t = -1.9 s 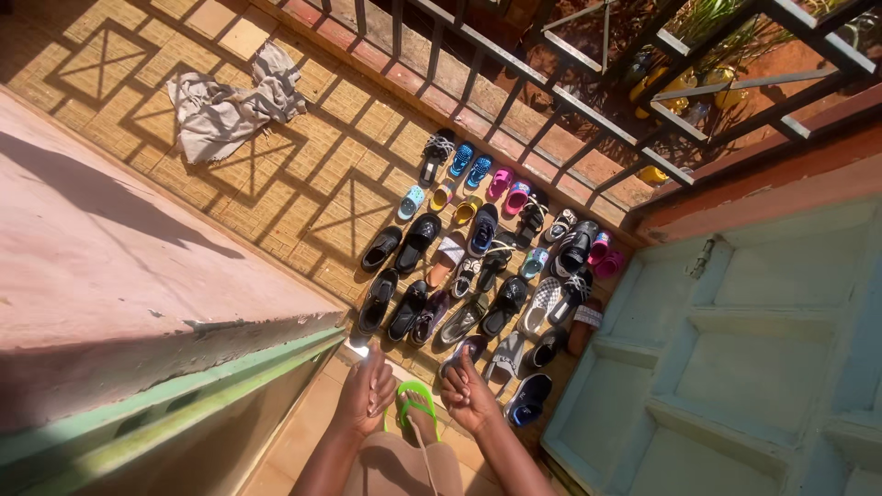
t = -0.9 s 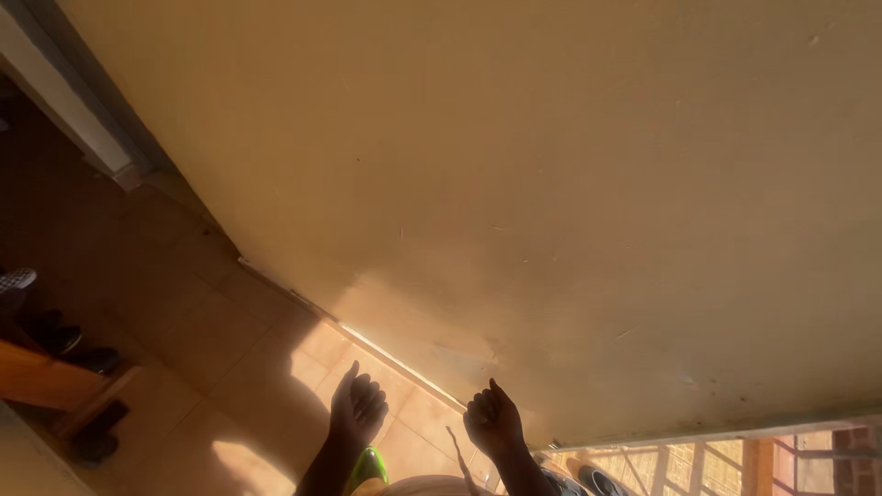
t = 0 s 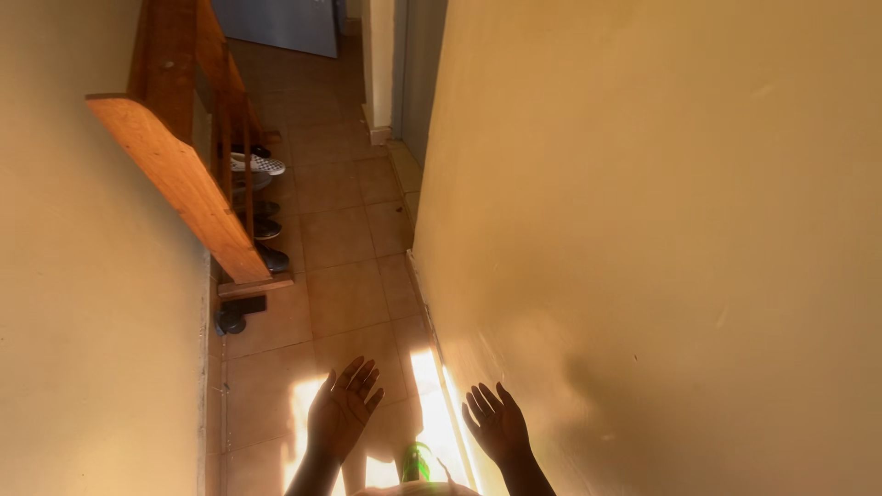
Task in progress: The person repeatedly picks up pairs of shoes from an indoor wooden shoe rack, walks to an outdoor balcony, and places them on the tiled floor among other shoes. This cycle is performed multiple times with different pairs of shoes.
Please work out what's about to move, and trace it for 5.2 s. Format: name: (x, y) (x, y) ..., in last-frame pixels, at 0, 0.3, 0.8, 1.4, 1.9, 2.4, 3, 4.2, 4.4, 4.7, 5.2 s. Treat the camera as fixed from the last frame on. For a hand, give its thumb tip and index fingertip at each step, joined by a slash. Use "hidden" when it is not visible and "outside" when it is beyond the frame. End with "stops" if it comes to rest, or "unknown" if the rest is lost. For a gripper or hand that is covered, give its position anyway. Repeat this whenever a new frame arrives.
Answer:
left hand: (333, 370)/(361, 358) (320, 349)/(347, 334) (276, 240)/(300, 227) (274, 102)/(292, 96) (261, 71)/(278, 67) (257, 31)/(271, 28) (275, 2)/outside (263, 41)/(261, 40) (268, 68)/(265, 66) (271, 112)/(269, 113) (268, 144)/(269, 145)
right hand: (498, 385)/(480, 383) (470, 309)/(449, 306) (408, 204)/(389, 203) (390, 86)/(374, 85) (361, 47)/(348, 48) (353, 26)/(343, 28) outside outside (269, 9)/(262, 15) (269, 84)/(267, 91) (270, 131)/(268, 137)

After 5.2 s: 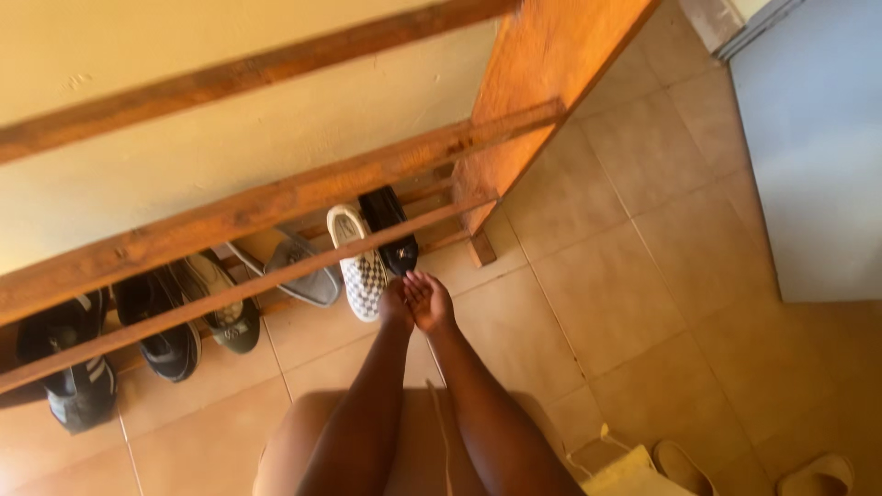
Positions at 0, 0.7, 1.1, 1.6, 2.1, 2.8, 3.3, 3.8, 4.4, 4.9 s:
black loafer with gold buckle: (390, 230) (388, 226) (392, 223) (396, 227) (427, 235) (525, 444) outside hidden hidden hidden
left hand: (397, 276)/(400, 275) (403, 259)/(395, 259) (412, 265)/(397, 255) (409, 259)/(398, 260) (428, 271)/(420, 268) (452, 373)/(428, 331) outside unknown
right hand: (428, 272)/(417, 270) (419, 253)/(429, 241) (417, 256)/(430, 240) (418, 252)/(428, 248) (456, 260)/(460, 250) outside/(622, 453) outside unknown

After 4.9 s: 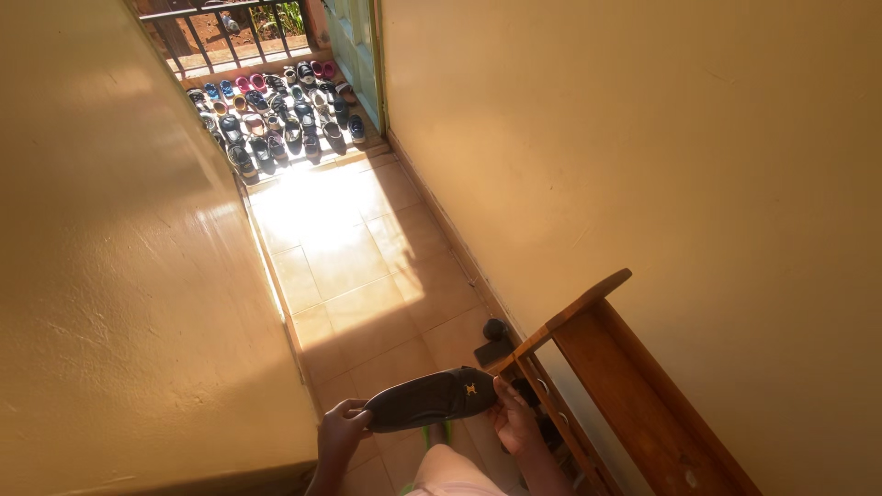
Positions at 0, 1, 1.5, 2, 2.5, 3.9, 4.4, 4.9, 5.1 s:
black loafer with gold buckle: (429, 400) (345, 218) (347, 159) (309, 104) (274, 76) (223, 9) (198, 31) (190, 100) (187, 113)
left hand: (369, 411)/(369, 402) (304, 248)/(303, 247) (310, 177)/(310, 179) (283, 133)/(284, 138) (258, 109)/(252, 110) (243, 45)/(237, 52) (213, 54)/(211, 63) (203, 114)/(204, 120) (196, 129)/(195, 134)
right hand: (501, 381)/(490, 377) (396, 195)/(390, 203) (395, 151)/(390, 159) (344, 87)/(339, 96) (311, 63)/(305, 68) (235, 23)/(237, 26) (213, 48)/(221, 53) (206, 115)/(213, 117) (198, 122)/(201, 125)

